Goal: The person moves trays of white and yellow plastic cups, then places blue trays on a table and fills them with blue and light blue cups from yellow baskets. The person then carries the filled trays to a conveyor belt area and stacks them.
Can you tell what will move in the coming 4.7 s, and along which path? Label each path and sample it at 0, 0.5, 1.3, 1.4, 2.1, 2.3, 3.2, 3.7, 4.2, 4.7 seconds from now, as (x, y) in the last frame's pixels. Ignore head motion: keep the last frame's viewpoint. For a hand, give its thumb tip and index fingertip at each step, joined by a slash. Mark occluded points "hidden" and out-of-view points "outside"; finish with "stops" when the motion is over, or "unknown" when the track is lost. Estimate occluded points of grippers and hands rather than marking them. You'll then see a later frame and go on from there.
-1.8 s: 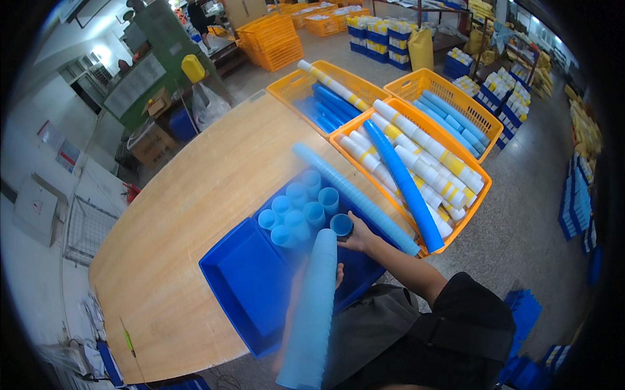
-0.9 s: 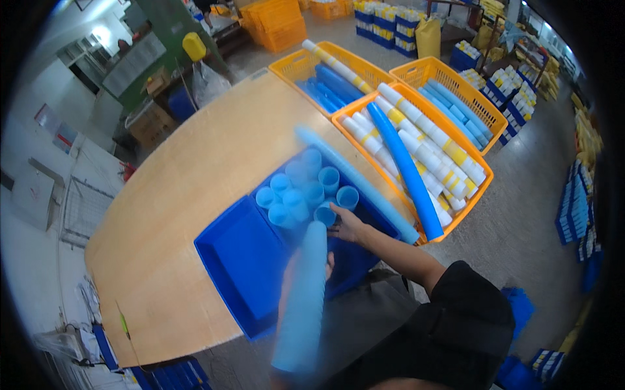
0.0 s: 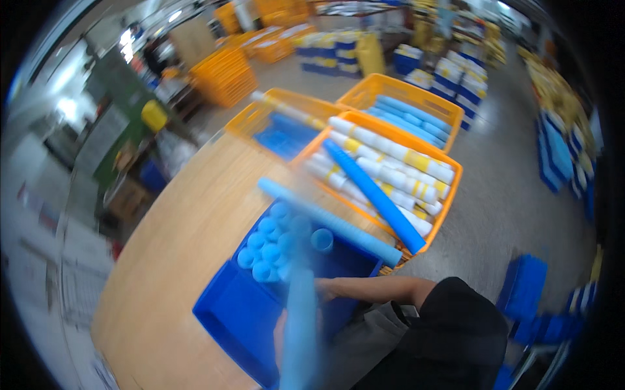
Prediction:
stack of light blue cups: (300, 331) (290, 351) (291, 351) (291, 352) (296, 350) (303, 344) (313, 347) (312, 358) (318, 331) (328, 325)
left hand: (286, 313)/(305, 305) (267, 322)/(293, 308) (265, 317)/(290, 304) (265, 317)/(290, 305) (270, 312)/(294, 301) (282, 311)/(305, 300) (296, 315)/(322, 314) (297, 332)/(319, 331) (304, 303)/(325, 306) (317, 301)/(341, 305)
right hand: (298, 292)/(293, 296) (293, 264)/(297, 273) (286, 274)/(284, 280) (285, 276)/(282, 281) (319, 254)/(317, 247) (320, 256)/(320, 253) (314, 287)/(310, 299) (320, 288)/(316, 300) (334, 251)/(328, 248) (338, 271)/(333, 283)

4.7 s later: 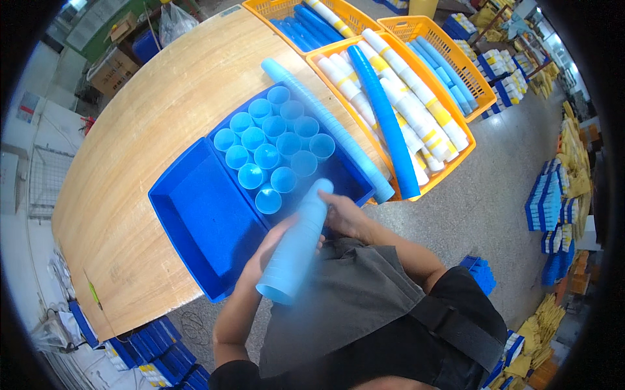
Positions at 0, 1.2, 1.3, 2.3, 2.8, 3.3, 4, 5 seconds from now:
stack of light blue cups: (296, 244) (260, 270) (275, 246) (309, 245) (311, 235) (291, 238) (201, 243) (178, 194)
light blue cup: hidden hidden hidden hidden hidden (344, 197) (354, 187) (354, 187)
left hand: (294, 213)/(318, 225) (253, 261)/(272, 250) (259, 262)/(274, 246) (300, 262)/(297, 236) (295, 249)/(305, 217) (272, 240)/(271, 230) (184, 248)/(172, 241) (167, 201)/(164, 200)
right hand: (325, 185)/(313, 195) (311, 183)/(295, 181) (298, 204)/(281, 199) (335, 225)/(323, 205) (327, 233)/(314, 209) (344, 210)/(349, 175) (295, 243)/(297, 187) (314, 216)/(315, 185)

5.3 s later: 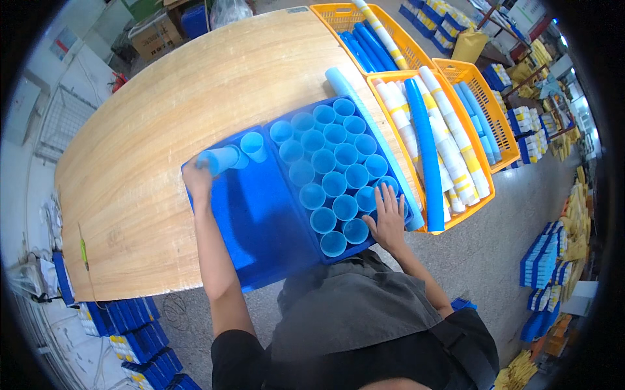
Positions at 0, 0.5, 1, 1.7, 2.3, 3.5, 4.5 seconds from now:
long stack of light blue cups: (383, 141) (376, 142) (375, 128) (249, 238) (247, 336) (232, 295) (213, 305)
left hand: (205, 161)/(205, 157) (203, 168)/(196, 172) (301, 204)/(288, 196) (154, 273)/(157, 264) (188, 293)/(209, 274) (213, 212)/(237, 218) (189, 236)/(217, 242)
right hand: (365, 216)/(380, 189) (393, 188)/(400, 168) (394, 175)/(401, 149) (347, 252)/(307, 223) (188, 248)/(190, 252) (238, 185)/(227, 201) (225, 203)/(217, 213)

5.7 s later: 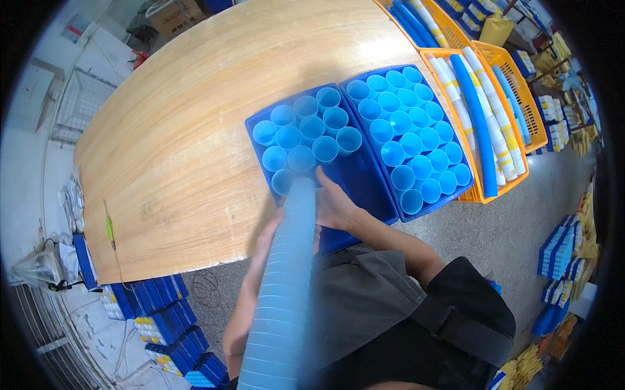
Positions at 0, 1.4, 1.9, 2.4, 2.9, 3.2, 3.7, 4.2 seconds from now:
long stack of light blue cups: (284, 283) (276, 300) (309, 315) (335, 331) (314, 339) (301, 334) (320, 320) (317, 302)
light blue cup: hidden hidden (342, 211) (321, 207) stops
light blue cup: hidden hidden hidden hidden (307, 260) (314, 235) (305, 232) (305, 232)
left hand: (284, 209)/(312, 216) (288, 246)/(311, 253) (304, 253)/(327, 257) (303, 291)/(329, 282) (300, 298)/(321, 291) (280, 299)/(312, 293) (317, 281)/(337, 283) (319, 254)/(332, 257)
right hand: (315, 175)/(296, 189) (326, 204)/(310, 213) (344, 204)/(326, 216) (317, 251)/(308, 264) (299, 238)/(298, 247) (303, 216)/(297, 228) (356, 249)/(344, 234) (355, 240)/(345, 216)

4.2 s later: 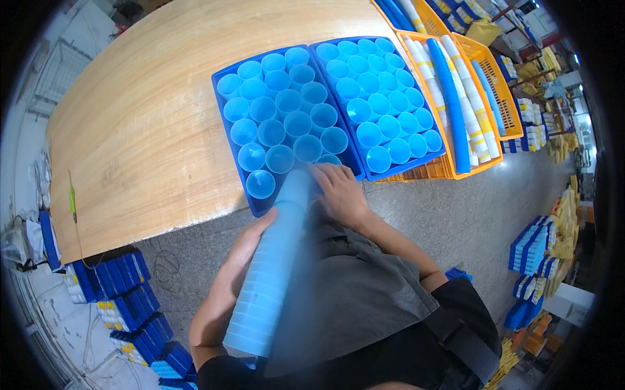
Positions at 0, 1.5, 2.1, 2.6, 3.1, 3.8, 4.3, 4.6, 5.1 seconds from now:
long stack of light blue cups: (271, 265) (210, 255) (436, 84) (457, 103) (457, 103) hidden hidden hidden hidden
blue plastic tray: (378, 105) (378, 105) (378, 105) (362, 113) (377, 118) (280, 294) (183, 358) (177, 373) (152, 363)
blue plastic tray: (285, 127) (285, 127) (274, 125) (261, 152) (370, 110) (281, 299) (177, 367) (172, 379) (146, 370)
left hand: (274, 208)/(290, 218) (172, 218)/(195, 204) (242, 145)/(218, 137) (223, 163)/(215, 157) (368, 120)/(340, 118) outside/(264, 367) outside outside outside
right hand: (317, 200)/(305, 169) (266, 202)/(252, 165) (433, 120)/(449, 97) (406, 88)/(395, 90) (422, 74)/(401, 85) (310, 310)/(272, 278) (145, 387)/(152, 381) outside (130, 375)/(135, 371)

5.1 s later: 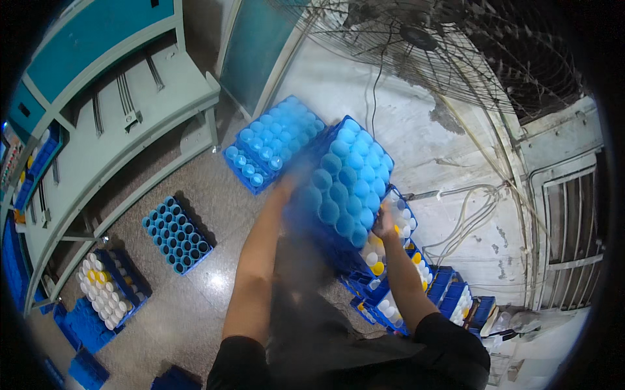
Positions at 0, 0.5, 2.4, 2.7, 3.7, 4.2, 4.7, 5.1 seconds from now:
blue plastic tray: (334, 200) (318, 177) (318, 177) (318, 177) hidden hidden hidden hidden
blue plastic tray: (344, 183) (334, 162) (334, 162) (334, 162) hidden hidden hidden hidden
left hand: (314, 168)/(308, 163) (241, 376)/(244, 378) outside unknown
right hand: (383, 201)/(369, 202) (318, 285)/(320, 285) unknown

